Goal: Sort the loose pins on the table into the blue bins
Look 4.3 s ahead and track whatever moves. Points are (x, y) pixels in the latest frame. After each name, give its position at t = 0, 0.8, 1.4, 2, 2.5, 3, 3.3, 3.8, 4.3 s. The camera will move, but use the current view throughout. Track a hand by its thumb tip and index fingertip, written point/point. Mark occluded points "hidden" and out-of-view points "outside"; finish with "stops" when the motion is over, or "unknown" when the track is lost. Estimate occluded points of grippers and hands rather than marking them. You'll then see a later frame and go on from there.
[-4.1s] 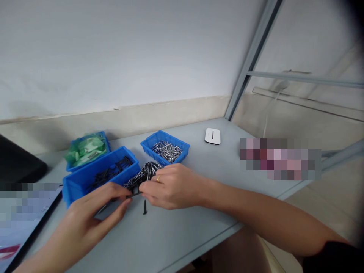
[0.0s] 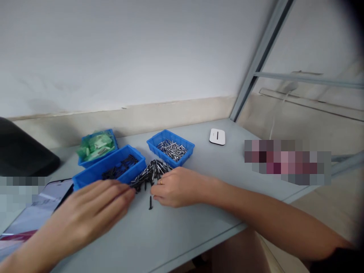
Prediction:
black screw: (151, 203) (152, 197) (149, 196) (152, 197) (149, 197) (138, 199) hidden hidden hidden
left hand: (120, 201)/(133, 200) (149, 209)/(153, 207) (148, 205)/(150, 206) (144, 203)/(149, 206) (144, 202)/(150, 200) (137, 200)/(139, 201) (97, 165)/(98, 168) (110, 170)/(112, 167) (97, 167)/(96, 162)
right hand: (157, 195)/(161, 195) (158, 195)/(159, 194) (158, 196)/(158, 192) (157, 193)/(162, 195) (154, 196)/(159, 195) (152, 203)/(158, 198) (159, 199)/(165, 200) (159, 200)/(165, 203) (158, 202)/(164, 201)

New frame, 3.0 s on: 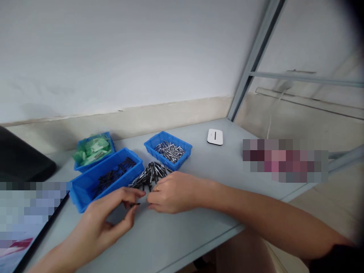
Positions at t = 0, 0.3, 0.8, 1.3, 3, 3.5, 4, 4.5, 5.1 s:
pile of black and silver pins: (148, 176) (148, 176) (148, 176) (148, 176) (148, 176) (148, 176) (143, 181) (147, 180) (147, 177)
left hand: (133, 205)/(135, 206) (92, 170)/(94, 173) (106, 174)/(108, 172) (93, 172)/(92, 167) unknown
right hand: (149, 208)/(156, 202) (156, 203)/(162, 204) (156, 204)/(163, 207) (155, 206)/(162, 205) (153, 200)/(158, 199) (154, 200)/(158, 199) (154, 198)/(158, 197) (126, 267)/(133, 237) (144, 209)/(149, 198)

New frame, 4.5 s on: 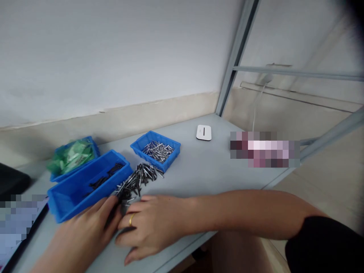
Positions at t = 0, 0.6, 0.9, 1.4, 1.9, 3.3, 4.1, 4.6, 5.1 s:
left hand: (115, 206)/(118, 206) (127, 213)/(124, 216) (128, 214)/(127, 219) (126, 209)/(128, 210) (126, 215)/(127, 210) (126, 213)/(127, 213) (127, 221)/(128, 234) (126, 211)/(125, 214) (126, 208)/(125, 209)
right hand: outside/(123, 244) (132, 214)/(138, 202) (136, 201)/(140, 200) (130, 213)/(143, 203) (133, 212)/(145, 207) (129, 206)/(130, 208) (133, 207)/(132, 214) (130, 205)/(141, 204) (132, 203)/(142, 201)

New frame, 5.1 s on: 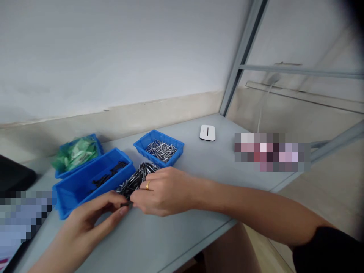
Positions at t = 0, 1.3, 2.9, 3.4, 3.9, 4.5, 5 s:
left hand: (129, 207)/(127, 208) (121, 210)/(120, 214) (131, 217)/(131, 221) unknown
right hand: (135, 202)/(145, 201) (131, 212)/(144, 205) (134, 213)/(130, 213) (140, 221)/(121, 232) (139, 201)/(143, 201) (137, 201)/(144, 200) (137, 207)/(123, 206)

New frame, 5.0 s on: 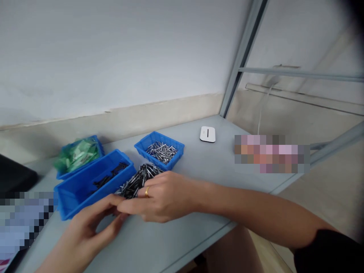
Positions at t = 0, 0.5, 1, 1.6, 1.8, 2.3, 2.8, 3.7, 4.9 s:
left hand: (129, 213)/(130, 213) (131, 214)/(130, 217) (132, 216)/(129, 226) (133, 217)/(132, 226) (132, 214)/(130, 215) (128, 212)/(127, 215) (130, 214)/(132, 211) (131, 215)/(134, 221) unknown
right hand: (137, 208)/(123, 207) (138, 205)/(138, 210) (132, 216)/(138, 213) (142, 204)/(145, 208) (139, 200)/(146, 202) (133, 208)/(146, 209) (134, 208)/(138, 206) (141, 207)/(143, 210) (139, 209)/(138, 212)

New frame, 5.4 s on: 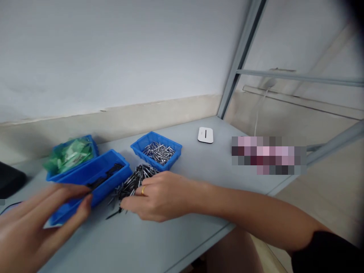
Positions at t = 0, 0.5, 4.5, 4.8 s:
right hand: (137, 206)/(130, 207) (144, 201)/(143, 202) (127, 216)/(140, 214) (127, 217)/(133, 210)

